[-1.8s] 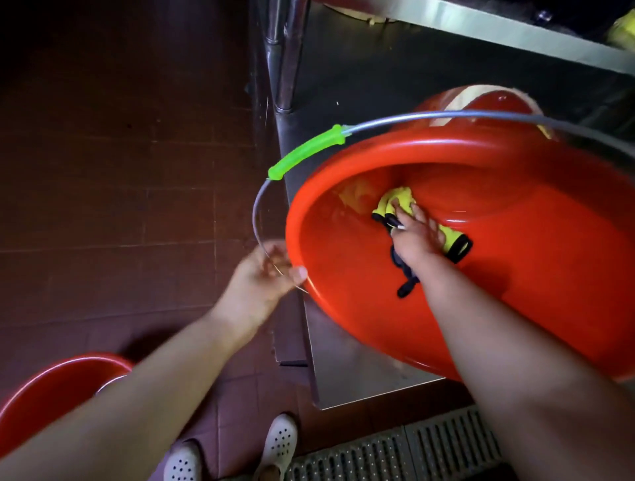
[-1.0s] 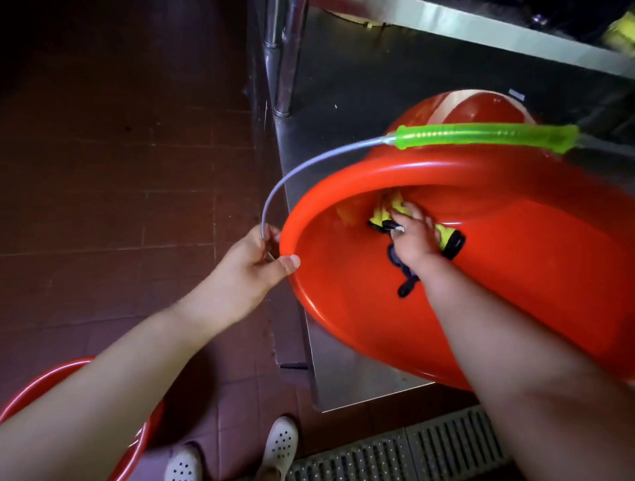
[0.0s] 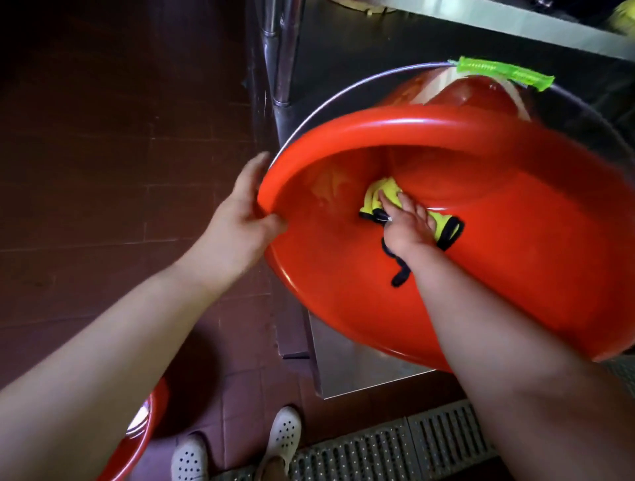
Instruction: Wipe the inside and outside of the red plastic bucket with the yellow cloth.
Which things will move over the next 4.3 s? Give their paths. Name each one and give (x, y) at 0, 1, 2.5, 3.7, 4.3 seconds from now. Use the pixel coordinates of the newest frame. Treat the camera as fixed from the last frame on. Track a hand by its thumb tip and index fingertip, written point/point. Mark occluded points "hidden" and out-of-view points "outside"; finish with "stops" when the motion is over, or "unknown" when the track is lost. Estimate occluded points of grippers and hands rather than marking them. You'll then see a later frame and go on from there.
red plastic bucket: (461, 218) (467, 231) (444, 230) (442, 233) (442, 225)
yellow cloth with black trim: (409, 216) (412, 218) (344, 280) (343, 277) (391, 221)
left hand: (289, 225)/(273, 155) (290, 233)/(288, 235) (290, 270)/(285, 247) (278, 276)/(275, 252) (283, 289)/(285, 271)
right hand: (391, 220)/(383, 192) (385, 221)/(391, 205) (323, 298)/(321, 254) (319, 293)/(317, 262) (361, 218)/(367, 200)

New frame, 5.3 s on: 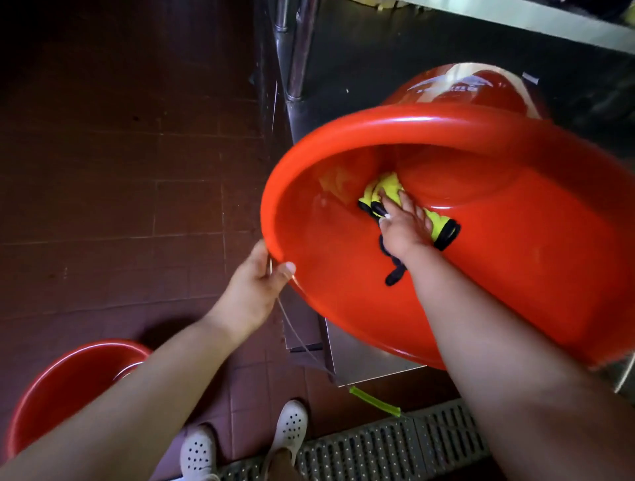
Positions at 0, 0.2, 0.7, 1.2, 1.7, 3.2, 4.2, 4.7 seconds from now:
red plastic bucket: (461, 213) (457, 227) (466, 227) (471, 234) (544, 226) (467, 209) (478, 230) (480, 247)
yellow cloth with black trim: (407, 213) (370, 247) (396, 230) (394, 237) (408, 264) (407, 209) (413, 219) (364, 270)
left hand: (298, 260)/(295, 235) (297, 264)/(293, 243) (302, 225)/(294, 203) (302, 267)/(294, 262) (341, 216)/(335, 215) (276, 205)/(279, 177) (298, 204)/(296, 181) (295, 258)/(292, 248)
right hand: (384, 220)/(382, 195) (347, 258)/(349, 220) (383, 238)/(371, 213) (376, 245)/(372, 216) (400, 275)/(382, 250) (393, 217)/(382, 191) (404, 234)/(388, 201) (349, 292)/(340, 254)

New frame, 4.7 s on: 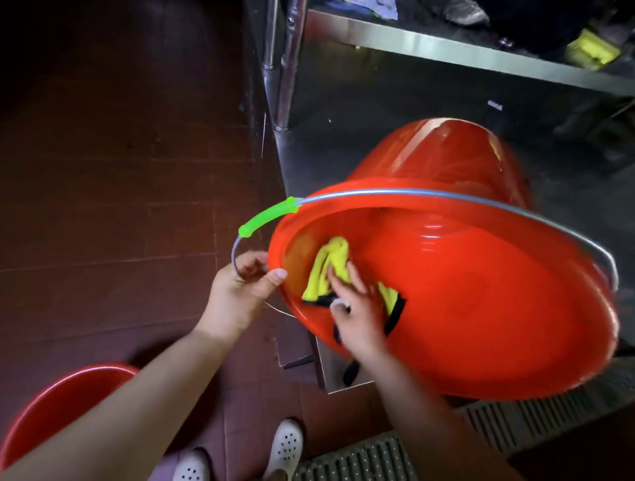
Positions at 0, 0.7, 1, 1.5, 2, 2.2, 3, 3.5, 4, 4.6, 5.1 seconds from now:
red plastic bucket: (442, 258) (439, 251) (434, 263) (433, 266) (492, 268) (476, 257) (420, 183) (398, 164) (406, 175) (441, 192) (449, 190)
yellow cloth with black trim: (347, 283) (395, 233) (388, 249) (359, 295) (433, 232) (443, 207) (380, 179) (365, 200) (367, 220) (398, 223) (384, 242)
left hand: (284, 273)/(281, 264) (270, 240)/(284, 227) (300, 282)/(285, 262) (290, 285)/(277, 268) (333, 216)/(312, 189) (319, 232)/(289, 193) (245, 179)/(254, 150) (233, 166)/(237, 122) (231, 175)/(243, 132) (259, 186)/(264, 154) (331, 88)/(322, 74)
right hand: (335, 303)/(326, 268) (386, 242)/(368, 220) (373, 256)/(361, 232) (356, 313)/(333, 279) (424, 257)/(395, 242) (440, 210)/(407, 184) (361, 181)/(346, 160) (357, 223)/(337, 208) (346, 230)/(336, 232) (379, 234)/(366, 232) (361, 250)/(347, 244)

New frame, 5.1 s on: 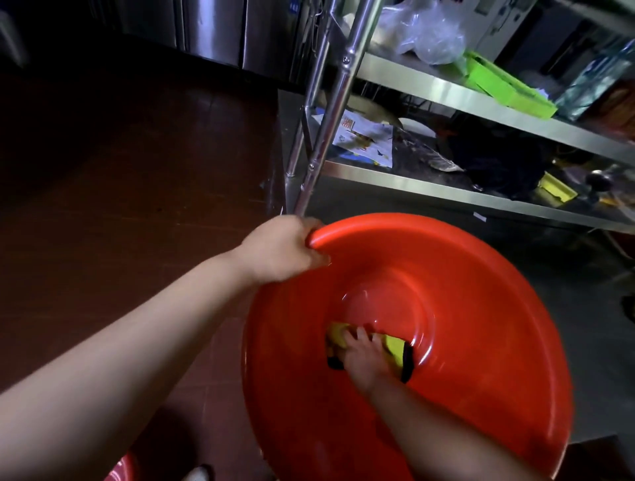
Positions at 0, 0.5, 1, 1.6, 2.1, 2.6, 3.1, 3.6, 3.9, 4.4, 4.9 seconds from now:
red plastic bucket: (407, 342) (399, 325) (402, 324) (388, 322) (405, 325) (397, 321) (392, 331) (388, 327) (397, 316) (413, 313) (420, 306)
yellow cloth with black trim: (369, 349) (375, 289) (381, 322) (389, 291) (357, 330) (365, 281) (399, 296) (354, 320) (331, 288) (401, 161) (364, 202)
left hand: (329, 257)/(324, 244) (283, 297)/(277, 296) (280, 296)/(278, 296) (269, 308)/(269, 301) (301, 267)/(302, 258) (278, 281)/(278, 279) (273, 292)/(270, 293) (268, 293)/(270, 290) (291, 273)/(292, 268) (312, 265)/(315, 256) (315, 265)/(319, 259)
right hand: (348, 355)/(337, 345) (366, 289)/(355, 269) (360, 337)/(369, 307) (384, 300)/(380, 271) (338, 332)/(326, 326) (357, 288)/(347, 269) (392, 311)/(388, 286) (342, 328)/(363, 325) (329, 289)/(344, 256) (385, 198)/(413, 142) (385, 231)/(357, 178)

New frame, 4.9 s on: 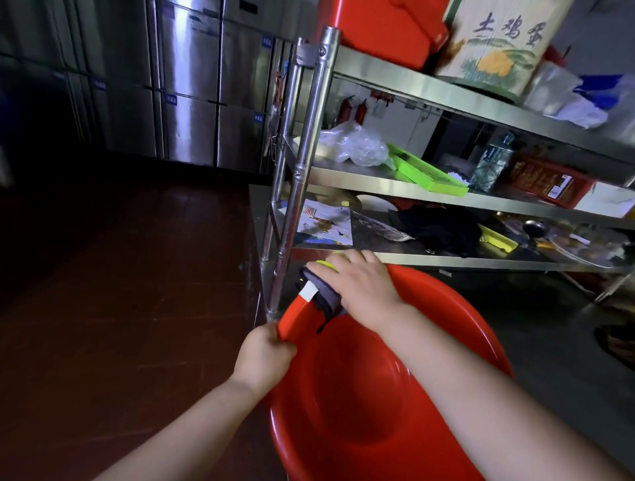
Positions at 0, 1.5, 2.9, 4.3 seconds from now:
red plastic bucket: (387, 377) (386, 400) (376, 393) (381, 386)
yellow cloth with black trim: (323, 286) (409, 298) (365, 291) (443, 313)
left hand: (287, 351)/(290, 345) (300, 362)/(287, 350) (349, 298)/(338, 298) (337, 300)/(329, 298)
right hand: (346, 309)/(314, 266) (414, 318)/(414, 273) (374, 301)/(367, 265) (445, 336)/(462, 290)

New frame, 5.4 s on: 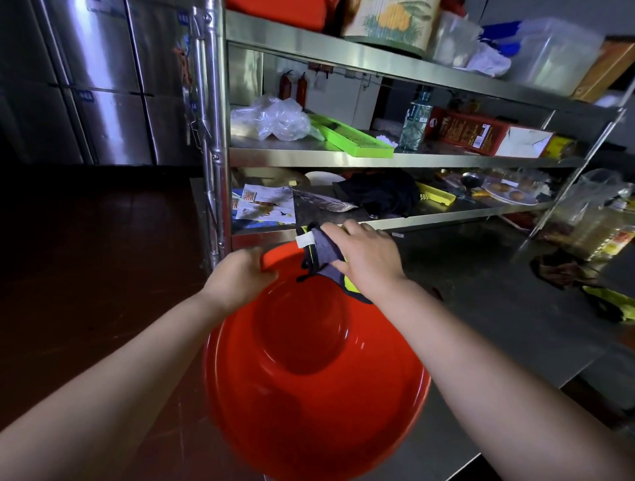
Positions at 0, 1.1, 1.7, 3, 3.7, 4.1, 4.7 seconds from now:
red plastic bucket: (317, 357) (317, 345) (321, 346) (382, 418) (417, 432) (378, 455) (348, 464)
yellow cloth with black trim: (329, 258) (361, 263) (381, 274) (453, 362) (548, 365) (431, 350) (386, 378)
left hand: (278, 272)/(276, 257) (255, 280)/(255, 276) (254, 306)/(248, 306) (413, 309)/(427, 291) (436, 398)/(362, 355) (349, 317)/(323, 342) (321, 309)/(304, 322)
right hand: (334, 263)/(327, 226) (362, 268)/(369, 229) (396, 284)/(390, 236) (482, 335)/(459, 320) (555, 328)/(566, 324) (404, 371)/(399, 336) (358, 388)/(337, 353)

